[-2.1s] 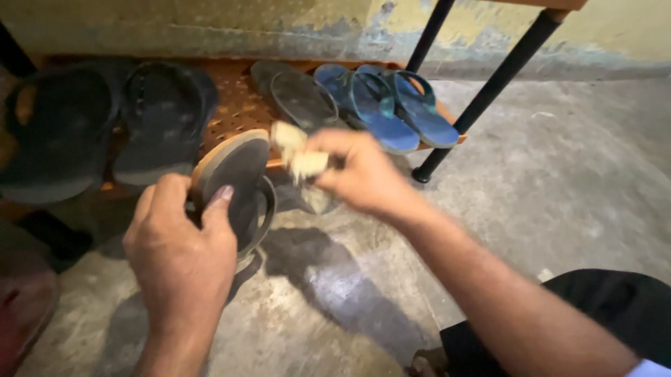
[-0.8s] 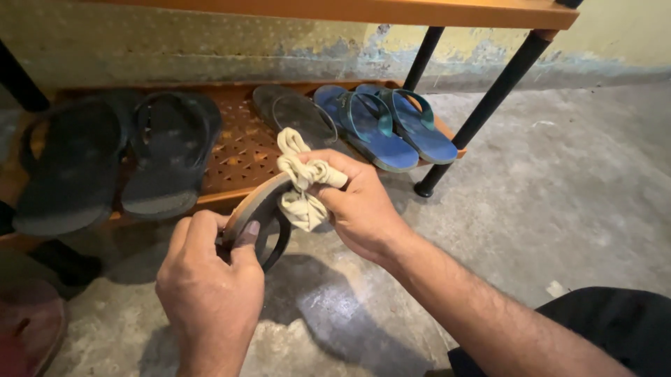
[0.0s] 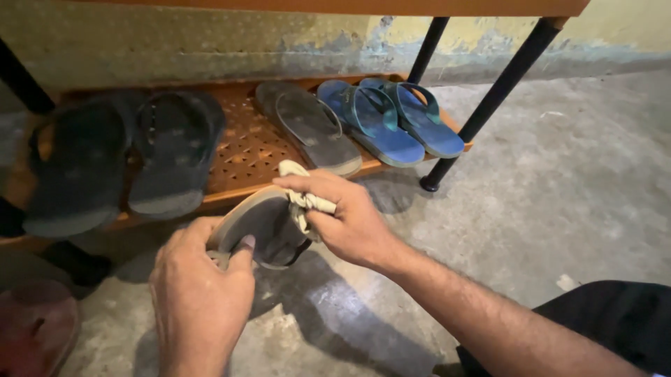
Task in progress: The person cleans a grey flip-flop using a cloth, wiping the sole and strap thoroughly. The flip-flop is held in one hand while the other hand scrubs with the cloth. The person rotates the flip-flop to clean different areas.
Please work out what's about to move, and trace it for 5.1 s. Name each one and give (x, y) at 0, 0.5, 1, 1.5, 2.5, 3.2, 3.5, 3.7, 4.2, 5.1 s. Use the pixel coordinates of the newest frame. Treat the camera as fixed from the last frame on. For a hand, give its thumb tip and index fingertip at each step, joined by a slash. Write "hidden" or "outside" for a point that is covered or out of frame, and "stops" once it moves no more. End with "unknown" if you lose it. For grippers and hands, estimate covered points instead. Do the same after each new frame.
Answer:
grey flip-flop with orange-edged sole: (264, 227) (269, 252) (261, 262) (269, 259) (269, 251) (248, 260) (261, 253) (269, 249) (251, 249) (269, 227)
pale yellow cloth: (302, 199) (296, 192) (291, 214) (337, 237) (336, 239) (252, 228) (273, 214) (324, 202) (343, 221) (285, 170)
left hand: (248, 239)/(229, 223) (244, 250)/(237, 227) (233, 265)/(225, 258) (220, 280)/(212, 273) (229, 271)/(227, 262) (241, 262)/(240, 234) (249, 261)/(243, 252) (237, 264)/(234, 253) (188, 284)/(186, 277) (261, 240)/(252, 211)
right hand: (312, 210)/(279, 183) (308, 213)/(285, 173) (319, 230)/(294, 209) (341, 242)/(334, 228) (337, 221)/(333, 227) (277, 260)/(256, 242) (300, 240)/(270, 222) (336, 216)/(321, 200) (331, 226)/(326, 214) (306, 194)/(269, 181)

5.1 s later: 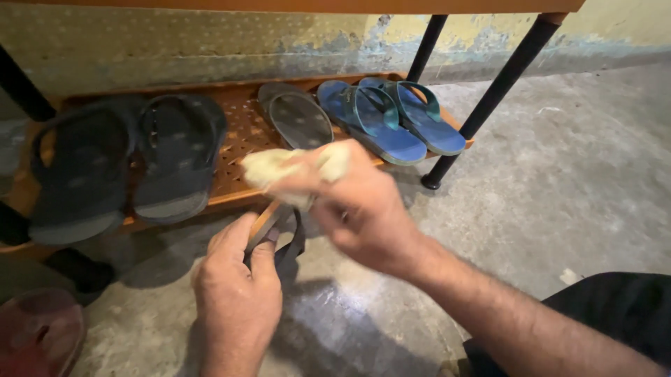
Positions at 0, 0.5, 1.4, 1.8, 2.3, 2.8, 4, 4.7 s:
grey flip-flop with orange-edged sole: (273, 228) (285, 213) (263, 262) (292, 252) (321, 225) (276, 257) (262, 270) (260, 272)
pale yellow cloth: (288, 171) (327, 202) (278, 222) (364, 206) (266, 236) (361, 203) (331, 242) (322, 244)
left hand: (265, 242)/(255, 213) (275, 229)/(266, 201) (266, 271)/(250, 266) (260, 273)/(247, 265) (250, 282)/(244, 275) (236, 269)/(232, 260) (224, 283)/(219, 274) (220, 294)/(215, 268)
right hand: (309, 194)/(273, 183) (316, 210)/(296, 195) (295, 252)/(259, 238) (366, 215)/(350, 199) (289, 270)/(248, 258) (365, 206)/(356, 190) (325, 242)/(322, 227) (326, 253)/(315, 236)

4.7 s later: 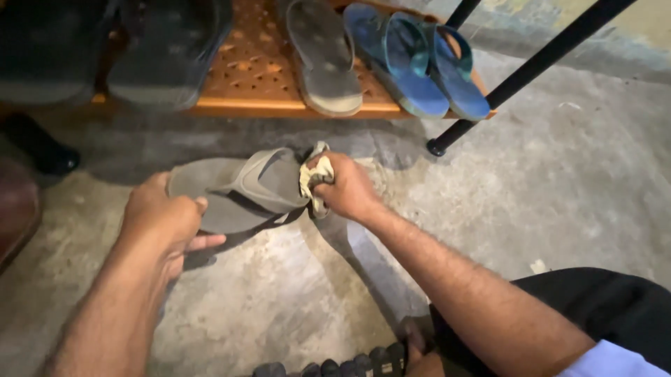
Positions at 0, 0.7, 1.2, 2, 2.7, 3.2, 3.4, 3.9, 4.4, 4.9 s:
grey flip-flop with orange-edged sole: (246, 191) (236, 186) (242, 187) (259, 185) (256, 191) (258, 190) stops
pale yellow cloth: (316, 178) (283, 157) (292, 164) (295, 183) (321, 173) (308, 178) (325, 165) (336, 171) (312, 175) (299, 180)
left hand: (200, 202)/(197, 175) (185, 204)/(168, 163) (193, 206)/(184, 161) (211, 203)/(198, 157) (202, 207)/(188, 169) (201, 210)/(188, 178) (203, 208)/(188, 179) (201, 201)/(182, 175) (203, 199)/(192, 174) (205, 200)/(191, 176)
right hand: (318, 188)/(310, 168) (317, 193)/(298, 152) (300, 184)/(288, 159) (314, 196)/(292, 185) (338, 187)/(318, 170) (332, 192)/(313, 179) (343, 179)/(324, 167) (349, 176)/(336, 169) (333, 188)/(317, 179) (320, 193)/(301, 185)

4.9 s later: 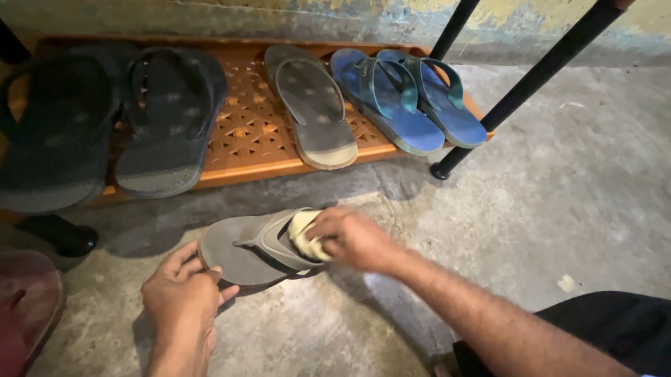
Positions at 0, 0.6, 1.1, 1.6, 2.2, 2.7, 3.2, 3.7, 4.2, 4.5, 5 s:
grey flip-flop with orange-edged sole: (270, 247) (275, 239) (275, 230) (284, 222) (273, 222) (272, 260) (277, 217) (271, 230) (274, 229) (276, 230) (281, 240)
pale yellow cloth: (306, 234) (320, 230) (313, 228) (311, 206) (301, 212) (295, 214) (259, 264) (290, 251) (291, 237) (292, 253) (329, 213)
left hand: (217, 269)/(202, 246) (221, 257)/(208, 229) (230, 245)/(216, 214) (252, 243)/(239, 199) (259, 244)/(247, 198) (244, 256)/(214, 227) (225, 261)/(231, 265) (237, 260)/(238, 264) (240, 259)/(241, 260) (231, 261)/(226, 255) (226, 264)/(216, 248)
right hand: (329, 244)/(309, 237) (334, 240)/(321, 224) (323, 226)/(313, 214) (331, 213)/(314, 201) (323, 221)/(303, 209) (329, 218)/(309, 208) (287, 274)/(265, 260) (310, 257)/(297, 245) (310, 257)/(295, 242) (313, 262)/(298, 247) (334, 214)/(330, 204)

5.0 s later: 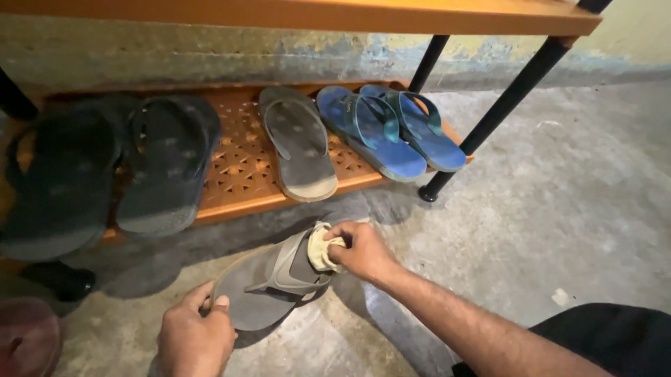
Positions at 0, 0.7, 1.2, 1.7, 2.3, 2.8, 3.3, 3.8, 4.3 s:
grey flip-flop with orange-edged sole: (278, 278) (281, 281) (269, 286) (260, 296) (275, 303) (248, 306) (234, 300) (241, 291) (245, 283)
pale yellow cloth: (324, 248) (312, 276) (344, 254) (312, 279) (312, 289) (291, 325) (303, 306) (290, 263) (327, 245)
left hand: (224, 305)/(215, 289) (232, 303)/(221, 284) (208, 303)/(195, 283) (203, 300)/(200, 280) (226, 295)/(235, 320) (258, 287)/(262, 298) (263, 303)/(253, 312) (265, 302)/(248, 311) (259, 295)/(244, 304)
right hand: (329, 249)/(324, 240) (326, 271)/(311, 265) (357, 236)/(356, 231) (316, 272)/(306, 248) (312, 274)/(315, 264) (295, 316)/(289, 300) (305, 284)/(291, 273) (303, 284)/(295, 259) (334, 251)/(330, 235)

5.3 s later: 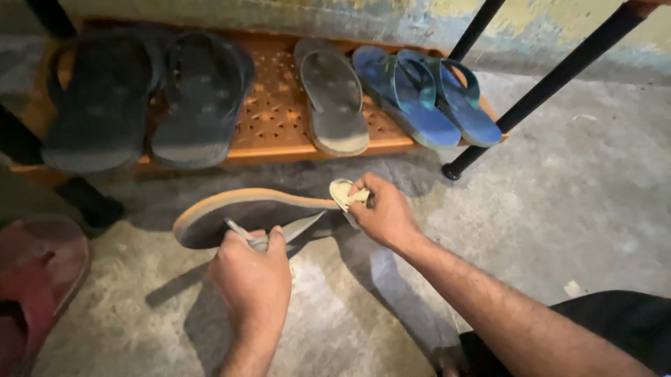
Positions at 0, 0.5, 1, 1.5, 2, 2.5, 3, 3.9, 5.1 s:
grey flip-flop with orange-edged sole: (264, 217) (249, 214) (247, 189) (254, 189) (258, 197) (285, 182) (307, 179) (284, 197) (269, 213)
pale yellow cloth: (347, 196) (292, 191) (324, 196) (324, 195) (337, 203) (362, 163) (347, 147) (334, 167) (326, 186)
left hand: (281, 231)/(262, 238) (299, 226)/(284, 221) (274, 221)/(248, 222) (280, 220)/(259, 225) (249, 211)/(240, 208) (281, 212)/(282, 246) (299, 204)/(284, 170) (260, 201)/(259, 185) (244, 176)/(206, 204)
right hand: (352, 202)/(355, 195) (323, 213)/(314, 194) (325, 201)/(324, 191) (330, 209)/(332, 196) (342, 199)/(334, 181) (354, 162)/(350, 142) (351, 162)/(342, 131) (338, 176)/(332, 155) (336, 197)/(331, 179)

